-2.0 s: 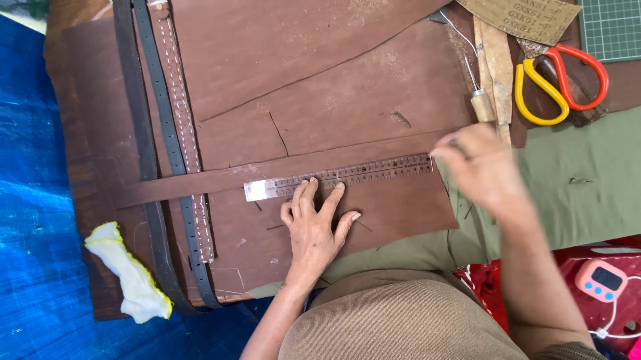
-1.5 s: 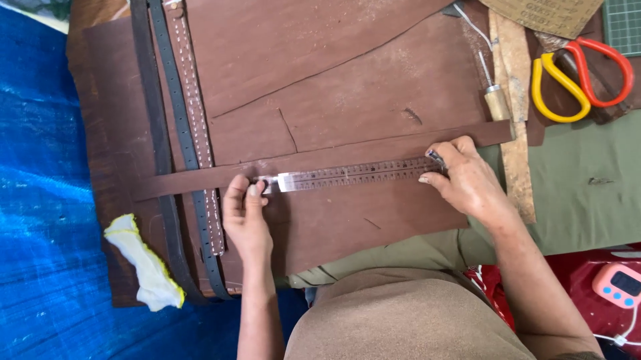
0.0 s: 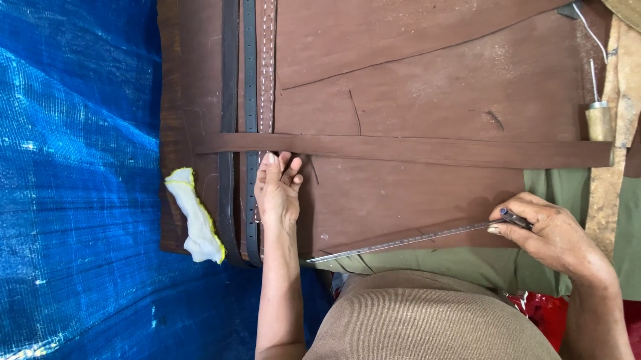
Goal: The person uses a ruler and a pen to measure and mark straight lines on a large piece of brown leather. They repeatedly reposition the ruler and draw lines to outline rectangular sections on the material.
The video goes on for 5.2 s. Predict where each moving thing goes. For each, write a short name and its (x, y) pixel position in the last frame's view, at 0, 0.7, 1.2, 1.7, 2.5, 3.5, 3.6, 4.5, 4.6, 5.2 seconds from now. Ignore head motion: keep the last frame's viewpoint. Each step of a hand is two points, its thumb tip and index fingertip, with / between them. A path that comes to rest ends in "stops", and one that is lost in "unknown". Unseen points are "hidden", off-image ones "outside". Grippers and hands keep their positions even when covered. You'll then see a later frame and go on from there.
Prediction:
clear plastic ruler: (401, 243) (407, 242) (413, 232) (424, 210) (425, 188) stops
silver pen: (516, 218) (517, 219) (531, 211) (545, 205) (538, 201) stops
plain brown leather strip: (401, 149) (356, 162) (314, 155) stops
left hand: (272, 157)/(272, 156) (224, 154)/(225, 169) (319, 220)/(316, 193) (336, 206)/(333, 201) (349, 199)/(340, 169) (343, 190)/(342, 169) stops
right hand: (495, 227)/(493, 226) (494, 227)/(494, 224) (502, 219)/(501, 214) (513, 207)/(526, 195) (508, 212)/(525, 182) (508, 209)/(520, 180) stops

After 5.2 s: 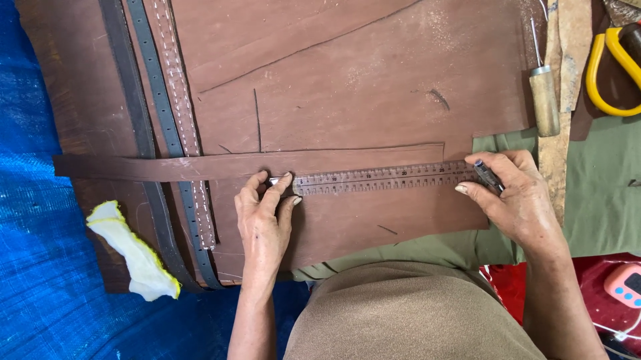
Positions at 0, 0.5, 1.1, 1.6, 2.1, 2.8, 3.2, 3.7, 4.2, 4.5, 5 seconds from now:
left hand: (293, 198)/(288, 177) (290, 200)/(297, 177) (382, 216)/(377, 189) (382, 218)/(376, 189) (382, 218)/(376, 189) (385, 218)/(376, 195) (384, 215)/(380, 193) (384, 216)/(379, 193) (378, 224)/(371, 204) (307, 201)/(296, 181) (314, 197)/(288, 173)

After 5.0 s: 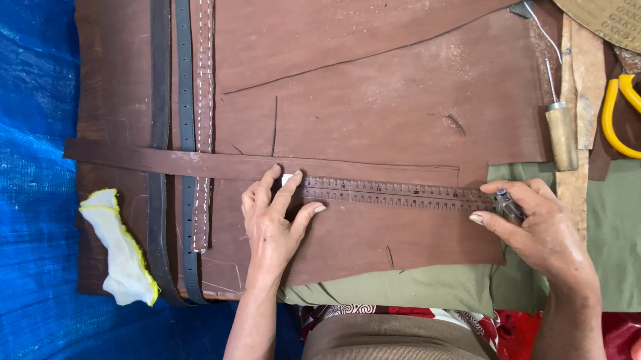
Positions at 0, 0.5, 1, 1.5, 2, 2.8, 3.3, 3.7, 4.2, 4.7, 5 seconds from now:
clear plastic ruler: (395, 194) (394, 202) (394, 202) (395, 201) (389, 200) (391, 203) (391, 207) (388, 217) (389, 203) (389, 197) (388, 195)
silver pen: (509, 205) (514, 210) (514, 209) (513, 210) (512, 209) (510, 213) (511, 214) (507, 218) (501, 218) (495, 212) (494, 212)
left hand: (322, 205)/(299, 176) (320, 209)/(300, 187) (320, 211)/(296, 181) (313, 205)/(288, 181) (274, 198)/(263, 185) (283, 200)/(274, 189) (281, 211)/(272, 201) (271, 229)/(262, 220) (288, 200)/(287, 189) (289, 193)/(289, 181) (288, 194)/(292, 181)

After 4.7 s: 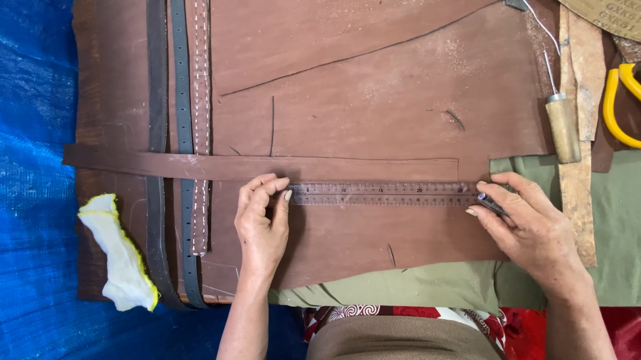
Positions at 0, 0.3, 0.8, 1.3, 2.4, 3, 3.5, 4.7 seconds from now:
left hand: (285, 192)/(285, 180) (285, 194)/(288, 180) (286, 196)/(291, 180) (288, 194)/(293, 180) (287, 196)/(297, 181) (291, 195)/(302, 182) (324, 205)/(306, 182) (324, 205)/(305, 183)

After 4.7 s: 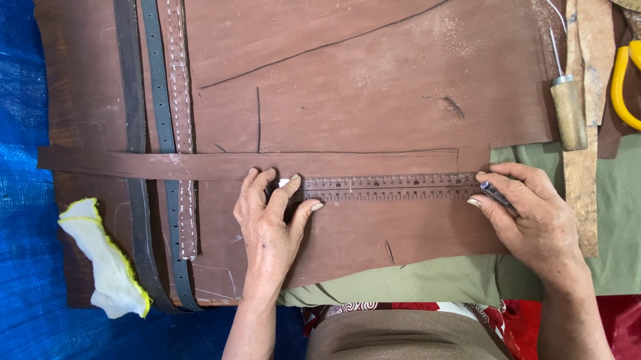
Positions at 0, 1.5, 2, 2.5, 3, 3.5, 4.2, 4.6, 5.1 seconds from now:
silver pen: (499, 198) (498, 198) (499, 198) (563, 231) (455, 196) (397, 165) (416, 141) (413, 144) (384, 153)
left hand: (317, 204)/(296, 181) (351, 214)/(346, 186) (364, 221)/(355, 186) (342, 220)/(358, 184) (357, 218)/(359, 183) (341, 222)/(360, 184) (366, 217)/(359, 183) (354, 217)/(361, 184) (343, 218)/(361, 184)
right hand: (477, 199)/(484, 174) (476, 198)/(484, 174) (476, 198)/(483, 175) (595, 207)/(562, 191) (435, 199)/(432, 177) (398, 166)/(394, 155) (445, 104)/(430, 131) (430, 114)/(424, 136) (381, 137)/(388, 146)

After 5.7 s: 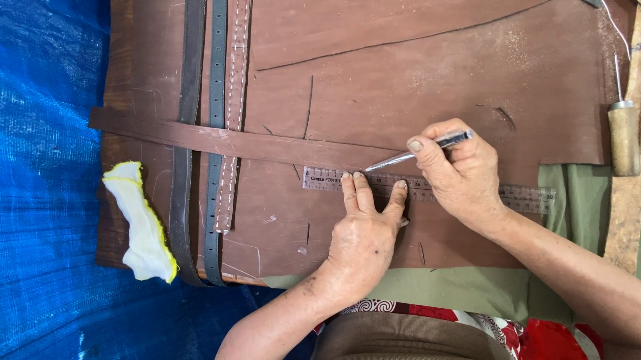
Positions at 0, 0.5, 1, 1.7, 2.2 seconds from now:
silver pen: (418, 153) (413, 153) (434, 155) (507, 162) (582, 163)
right hand: (416, 138)/(419, 147) (406, 134)/(411, 144) (424, 136)/(430, 148) (491, 154)/(500, 160) (560, 157)/(573, 157)

